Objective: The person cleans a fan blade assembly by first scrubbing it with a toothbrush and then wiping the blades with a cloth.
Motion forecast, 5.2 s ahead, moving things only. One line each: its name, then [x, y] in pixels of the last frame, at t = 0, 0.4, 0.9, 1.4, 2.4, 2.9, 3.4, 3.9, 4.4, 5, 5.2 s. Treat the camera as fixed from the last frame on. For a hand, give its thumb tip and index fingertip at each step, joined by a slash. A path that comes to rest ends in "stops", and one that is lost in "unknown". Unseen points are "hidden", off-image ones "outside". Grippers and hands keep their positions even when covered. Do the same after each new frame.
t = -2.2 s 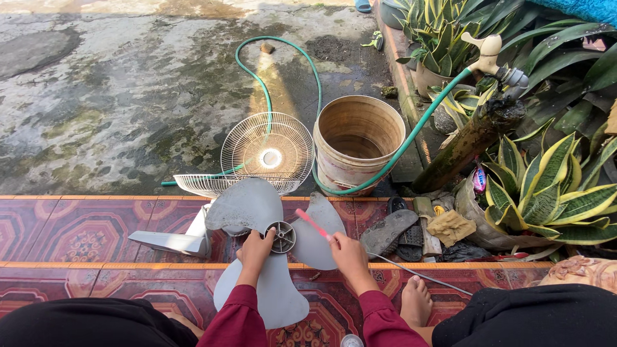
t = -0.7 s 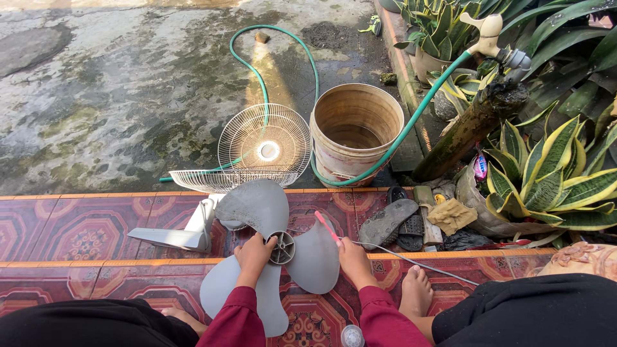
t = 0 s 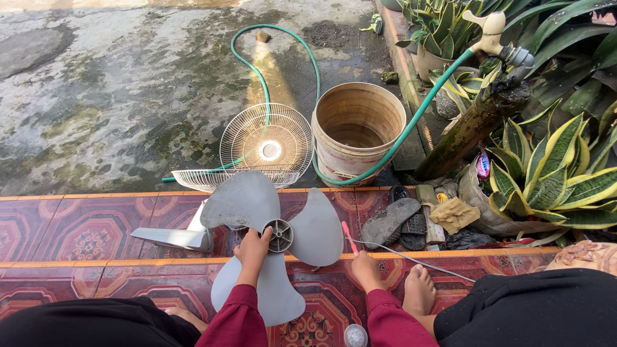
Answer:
gray three-blade fan propeller: [277, 235] [275, 230] [272, 225] [270, 226] [265, 224] [273, 227] [276, 225] [275, 220] [280, 220] [284, 227] [293, 237]
pink toothbrush: [350, 239] [333, 230] [312, 227] [304, 227] [305, 237] [311, 225] [322, 217] [339, 203] [353, 193] [316, 208] [341, 210]
left hand: [269, 229]/[259, 233] [266, 225]/[258, 236] [263, 221]/[255, 231] [260, 221]/[254, 233] [256, 221]/[253, 227] [265, 222]/[258, 228] [267, 220]/[260, 227] [267, 217]/[262, 223] [272, 214]/[266, 225] [277, 221]/[270, 223] [287, 229]/[277, 228]
right hand: [355, 247]/[358, 252] [338, 247]/[342, 250] [323, 247]/[326, 250] [314, 245]/[318, 248] [325, 245]/[330, 249] [327, 235]/[332, 240] [333, 234]/[336, 239] [343, 223]/[344, 228] [355, 214]/[351, 224] [333, 220]/[336, 227] [350, 223]/[351, 230]

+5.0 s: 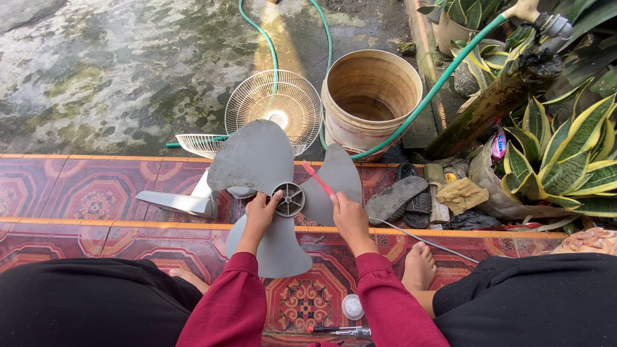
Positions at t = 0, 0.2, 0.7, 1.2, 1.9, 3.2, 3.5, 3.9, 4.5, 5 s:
gray three-blade fan propeller: [287, 200] [296, 210] [287, 204] [288, 205] [284, 205] [268, 188] [270, 192] [271, 193] [283, 212] [296, 210]
pink toothbrush: [321, 182] [347, 186] [364, 188] [382, 182] [347, 184] [326, 193] [358, 199] [349, 201] [378, 187] [318, 198]
left hand: [281, 194]/[273, 195] [290, 202]/[280, 201] [280, 196]/[274, 196] [281, 196]/[275, 197] [277, 195]/[271, 194] [256, 187]/[256, 190] [260, 188]/[256, 193] [261, 189]/[258, 200] [279, 203]/[266, 204] [299, 196]/[286, 177]
right hand: [337, 195]/[340, 202] [354, 198]/[355, 206] [371, 197]/[371, 207] [379, 193]/[372, 208] [359, 194]/[361, 205] [338, 207]/[340, 218] [363, 208]/[362, 220] [354, 213]/[354, 224] [368, 202]/[368, 211] [313, 225]/[316, 219]

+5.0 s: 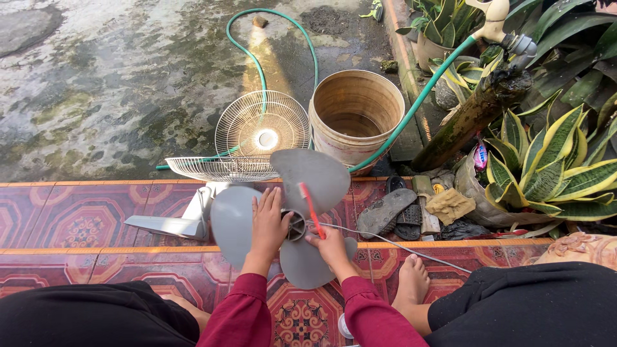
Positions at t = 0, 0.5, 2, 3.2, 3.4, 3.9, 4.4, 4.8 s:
gray three-blade fan propeller: [290, 225] [302, 205] [277, 236] [282, 242] [278, 240] [275, 237] [273, 237] [268, 236]
pink toothbrush: [312, 212] [328, 203] [314, 220] [321, 232] [349, 244] [341, 233] [333, 230] [342, 245]
left hand: [293, 211]/[280, 193] [291, 205]/[274, 205] [274, 229]/[262, 239] [280, 235]/[263, 242] [277, 232]/[261, 237] [272, 232]/[256, 238] [270, 233]/[256, 240] [263, 231]/[253, 241]
right hand: [308, 239]/[311, 233] [307, 229]/[312, 227] [329, 240]/[324, 222] [328, 252]/[324, 235] [350, 254]/[349, 238] [345, 248]/[345, 235] [339, 251]/[336, 233] [342, 254]/[344, 239]

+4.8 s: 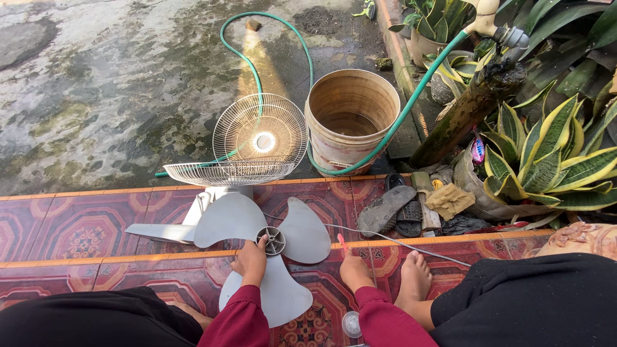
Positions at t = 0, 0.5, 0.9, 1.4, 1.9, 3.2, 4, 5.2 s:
gray three-blade fan propeller: [270, 241] [274, 241] [283, 240] [285, 239] [284, 230] [284, 210] [287, 211] [276, 225]
pink toothbrush: [344, 247] [346, 235] [353, 239] [334, 216] [307, 223] [310, 215] [314, 215] [318, 221]
left hand: [265, 237]/[255, 247] [270, 235]/[258, 243] [280, 236]/[266, 240] [280, 233]/[269, 240] [277, 225]/[270, 233] [266, 209]/[267, 214] [283, 211]/[276, 225] [272, 224]/[267, 236]
right hand: [344, 256]/[346, 241] [346, 248]/[348, 235] [352, 246]/[353, 231] [340, 230]/[337, 220] [327, 226]/[321, 223] [328, 224]/[324, 222] [329, 222]/[329, 220] [331, 227]/[333, 226]

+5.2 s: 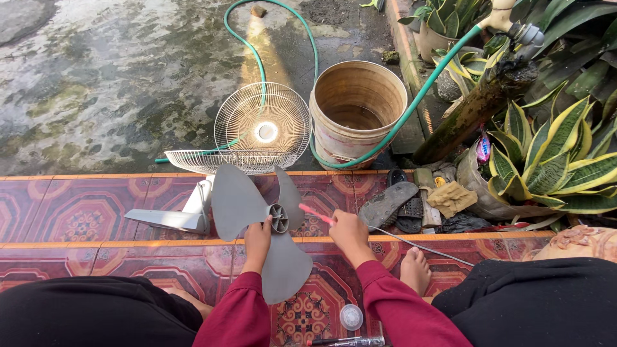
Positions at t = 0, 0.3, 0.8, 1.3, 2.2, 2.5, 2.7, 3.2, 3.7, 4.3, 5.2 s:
gray three-blade fan propeller: [276, 218] [281, 212] [279, 222] [276, 215] [277, 198] [317, 209] [308, 197] [285, 224] [273, 204] [285, 205] [274, 217]
pink toothbrush: [318, 215] [306, 229] [316, 226] [302, 227] [323, 201] [323, 223] [322, 219] [321, 210] [283, 201] [324, 213] [354, 210]
left hand: [272, 217]/[265, 229] [274, 215]/[269, 228] [270, 220]/[265, 233] [264, 218]/[265, 221] [273, 217]/[274, 212] [306, 231]/[310, 208] [305, 228]/[307, 197] [278, 238]/[283, 228] [270, 209]/[278, 205] [280, 220]/[277, 203] [275, 223]/[270, 227]
right hand: [331, 221]/[334, 221] [321, 238]/[320, 240] [337, 232]/[339, 228] [316, 235]/[320, 236] [328, 212]/[327, 217] [326, 202]/[318, 210] [327, 215]/[317, 223] [326, 213]/[323, 225] [292, 212]/[287, 214] [341, 216]/[342, 216] [363, 215]/[363, 216]

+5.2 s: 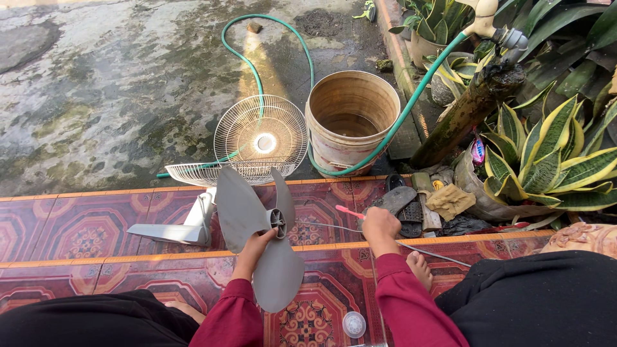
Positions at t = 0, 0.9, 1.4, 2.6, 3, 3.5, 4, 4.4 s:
gray three-blade fan propeller: [275, 224] [276, 231] [284, 233] [280, 221] [273, 218] [282, 218] [271, 216] [275, 222]
pink toothbrush: [354, 213] [351, 215] [311, 223] [334, 218] [331, 223] [308, 221] [316, 221] [325, 220]
left hand: [275, 229]/[272, 233] [271, 235]/[267, 233] [280, 237]/[274, 238] [274, 228]/[269, 222] [266, 227]/[263, 223] [275, 229]/[272, 232] [269, 225]/[266, 230] [273, 228]/[271, 229]
right hand: [362, 218]/[362, 219] [367, 220]/[365, 221] [329, 225]/[330, 225] [345, 223]/[348, 226] [344, 225]/[345, 227] [318, 225]/[321, 225] [331, 227]/[334, 226] [334, 225]/[337, 224]

